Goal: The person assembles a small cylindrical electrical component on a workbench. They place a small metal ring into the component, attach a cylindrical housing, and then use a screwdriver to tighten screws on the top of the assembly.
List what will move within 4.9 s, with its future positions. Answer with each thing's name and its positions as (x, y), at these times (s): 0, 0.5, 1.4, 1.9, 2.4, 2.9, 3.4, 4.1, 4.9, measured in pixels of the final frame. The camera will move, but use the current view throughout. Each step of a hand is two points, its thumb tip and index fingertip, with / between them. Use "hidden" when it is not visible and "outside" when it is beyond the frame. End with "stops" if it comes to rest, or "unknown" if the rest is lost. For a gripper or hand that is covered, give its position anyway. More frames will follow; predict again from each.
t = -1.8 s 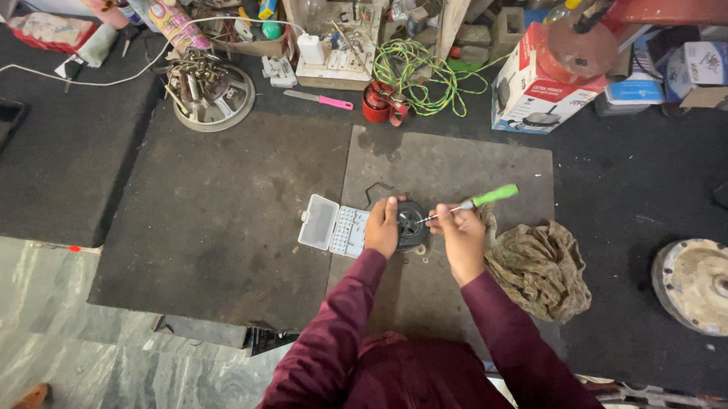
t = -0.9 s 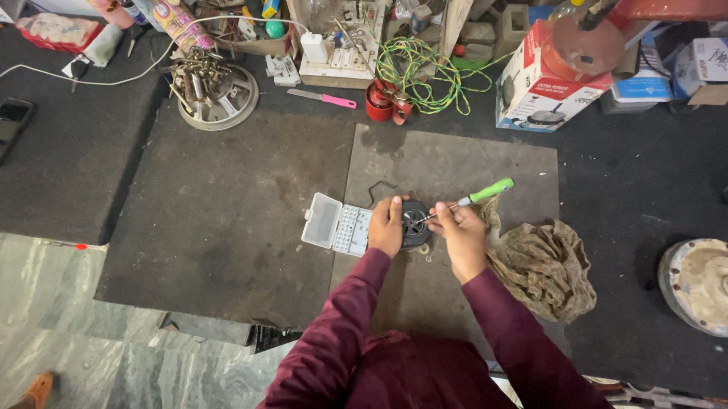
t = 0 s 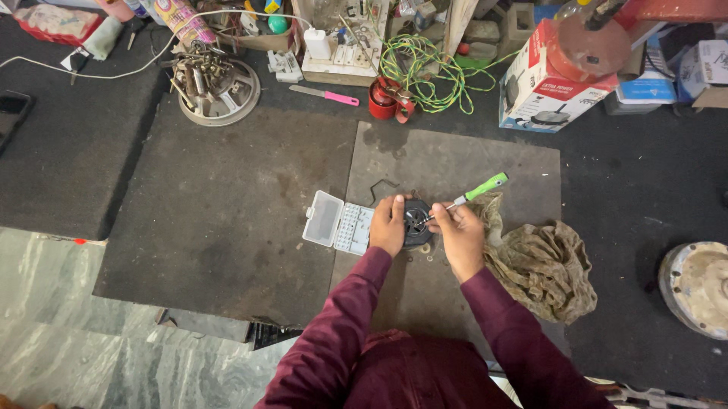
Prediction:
green-handled screwdriver: (462, 200) (462, 197) (444, 190) (475, 197) (442, 192) (442, 194) (448, 197) (445, 238) hidden
left hand: (398, 198)/(407, 198) (399, 198)/(408, 198) (413, 229)/(413, 207) (421, 230)/(425, 209) (392, 205)/(401, 194) (413, 224)/(406, 196) (416, 226)/(410, 198) (409, 212)/(412, 205) (408, 216)/(413, 209)
right hand: (438, 207)/(436, 206) (439, 205)/(437, 203) (423, 207)/(424, 203) (464, 203)/(455, 202) (441, 209)/(427, 205) (438, 208)/(426, 206) (442, 213)/(432, 211) (446, 249)/(475, 237) (423, 264)/(427, 263)

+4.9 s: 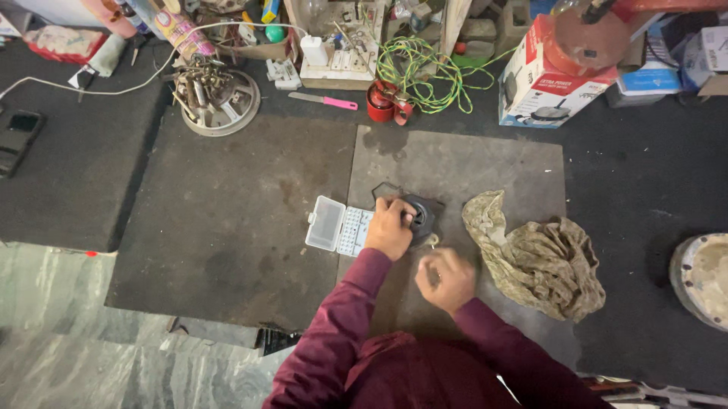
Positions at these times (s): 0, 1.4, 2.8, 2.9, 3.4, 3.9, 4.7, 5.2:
right hand: (422, 265)/(426, 263) (426, 224)/(426, 214) (430, 223)/(433, 213) (428, 224)/(430, 214) (423, 223)/(425, 215) stops

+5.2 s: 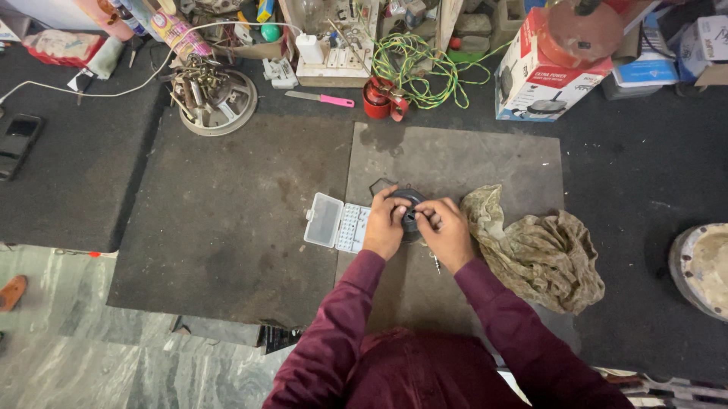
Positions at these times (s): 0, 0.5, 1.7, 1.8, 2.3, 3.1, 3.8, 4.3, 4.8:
left hand: (402, 208)/(406, 204) (403, 208)/(405, 203) (403, 210)/(408, 205) (403, 211)/(410, 205) (402, 211)/(399, 190) (403, 211)/(399, 190) (401, 216)/(400, 195) (401, 221)/(401, 200) (403, 218)/(409, 203)
right hand: (418, 216)/(418, 208) (418, 217)/(418, 209) (417, 219)/(415, 209) (418, 220)/(416, 209) (420, 217)/(416, 206) (421, 218)/(417, 209) (422, 225)/(421, 207) (421, 230)/(417, 221) (426, 227)/(429, 209)

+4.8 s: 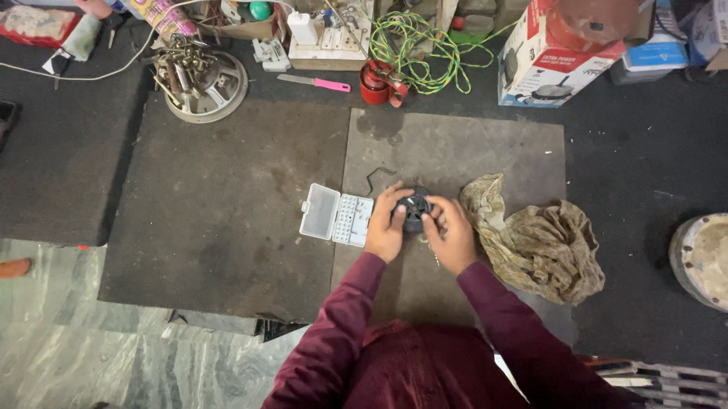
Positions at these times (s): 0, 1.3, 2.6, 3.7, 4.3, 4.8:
green-handled screwdriver: (436, 258) (481, 202) (464, 184) (483, 192) (489, 205) (493, 210)
black cylindrical motor housing: (413, 211) (409, 196) stops
small metal screwdriver bit: hidden (454, 240) (420, 215) (431, 215) stops
left hand: (402, 210)/(407, 194) (397, 195)/(394, 181) (416, 224)/(412, 218) (427, 224)/(421, 212) (434, 221)/(426, 210) (431, 224)/(427, 215)
right hand: (425, 218)/(428, 200) (467, 226)/(464, 210) (442, 204)/(439, 192) (456, 207)/(457, 195) (453, 216)/(461, 201) (453, 222)/(462, 208)

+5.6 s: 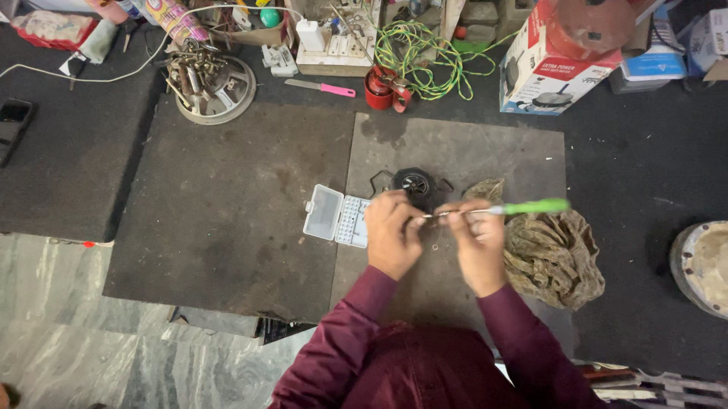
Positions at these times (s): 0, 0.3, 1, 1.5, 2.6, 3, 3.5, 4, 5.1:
green-handled screwdriver: (497, 210) (521, 192) (434, 211) (407, 213) (415, 220) (410, 220) (411, 223) (411, 223) (479, 205)
small metal screwdriver bit: (425, 216) (373, 206) hidden hidden hidden hidden hidden hidden hidden
left hand: (418, 222)/(417, 217) (372, 211)/(368, 211) (344, 222)/(344, 219) (350, 225)/(349, 221) (353, 226)/(348, 217) (345, 216)/(347, 210) (344, 213)/(349, 206) (344, 219)/(351, 208) (410, 210)/(412, 206)
right hand: (453, 213)/(460, 208) (479, 201)/(483, 196) (413, 236)/(412, 226) (391, 240)/(391, 230) (398, 247)/(399, 237) (395, 247)/(395, 236) (396, 250)/(396, 238) (395, 250)/(395, 239) (443, 209)/(444, 200)

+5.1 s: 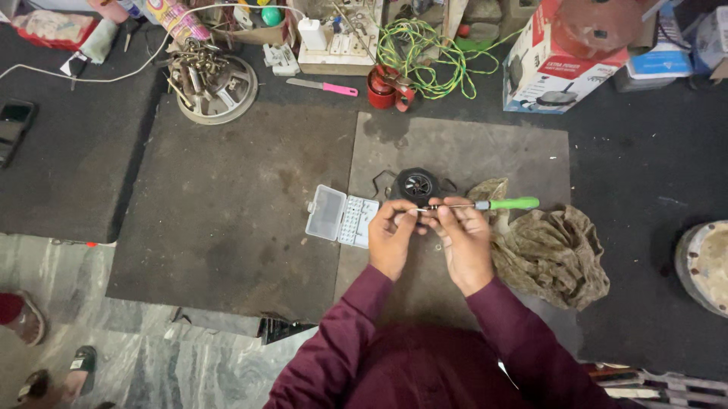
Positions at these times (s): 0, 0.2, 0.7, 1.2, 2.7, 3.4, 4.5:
green-handled screwdriver: (481, 206) (484, 207) (488, 209) (488, 199) (448, 181) (441, 188) (445, 190)
black cylindrical motor housing: (416, 191) (416, 191) (416, 191) (417, 192) (417, 208) (414, 207) (411, 206)
small metal screwdriver bit: (421, 209) (425, 207) (429, 209) (434, 202) hidden hidden hidden
left hand: (412, 211)/(414, 207) (414, 210)/(415, 206) (425, 213)/(423, 208) (419, 202)/(406, 182) (433, 230)/(407, 181) (431, 231)/(405, 182) (425, 226)/(399, 181)
right hand: (445, 210)/(446, 201) (448, 210)/(449, 200) (451, 211)/(451, 202) (456, 203)/(454, 195) (426, 199)/(431, 191) (415, 201)/(428, 197) (417, 203)/(418, 196)

